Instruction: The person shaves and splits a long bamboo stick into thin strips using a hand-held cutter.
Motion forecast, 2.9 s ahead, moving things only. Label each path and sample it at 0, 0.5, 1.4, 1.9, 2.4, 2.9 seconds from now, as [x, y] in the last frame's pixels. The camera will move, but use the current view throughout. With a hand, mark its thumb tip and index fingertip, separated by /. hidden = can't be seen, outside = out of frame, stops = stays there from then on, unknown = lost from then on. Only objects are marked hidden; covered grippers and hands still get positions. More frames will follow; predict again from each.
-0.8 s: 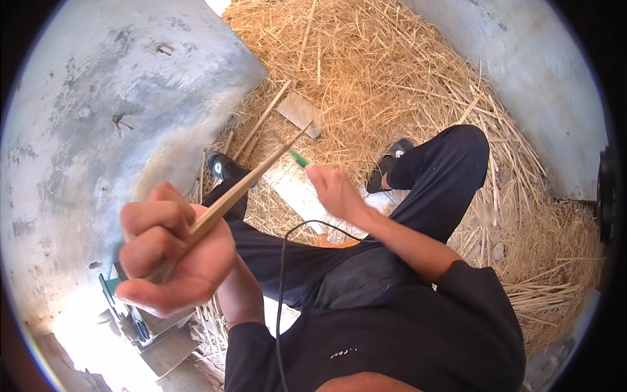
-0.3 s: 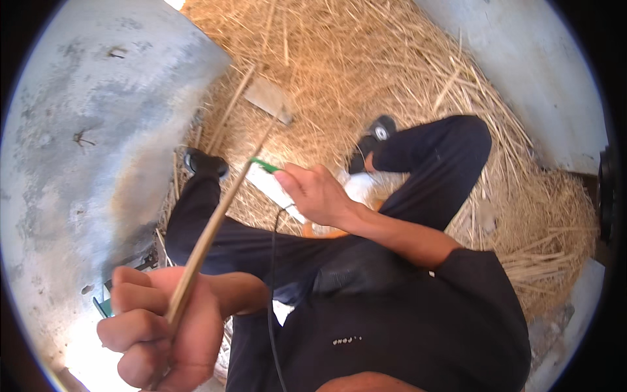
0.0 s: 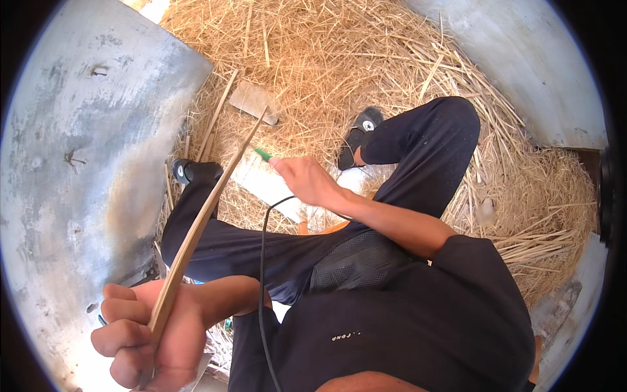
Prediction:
long bamboo stick: [209, 207] [188, 219] [171, 211] [170, 200] [166, 210] [170, 211]
green-handled cutter: [264, 155] [245, 168] [252, 133] [251, 142] [239, 143] [247, 150]
left hand: outside/[151, 350] [118, 384]/[137, 343] [83, 355]/[112, 334] [76, 341]/[104, 327] stops
right hand: [265, 170]/[279, 179] [260, 177]/[277, 185] [258, 140]/[274, 155] [259, 139]/[276, 151] [248, 149]/[272, 163] [254, 156]/[270, 167]

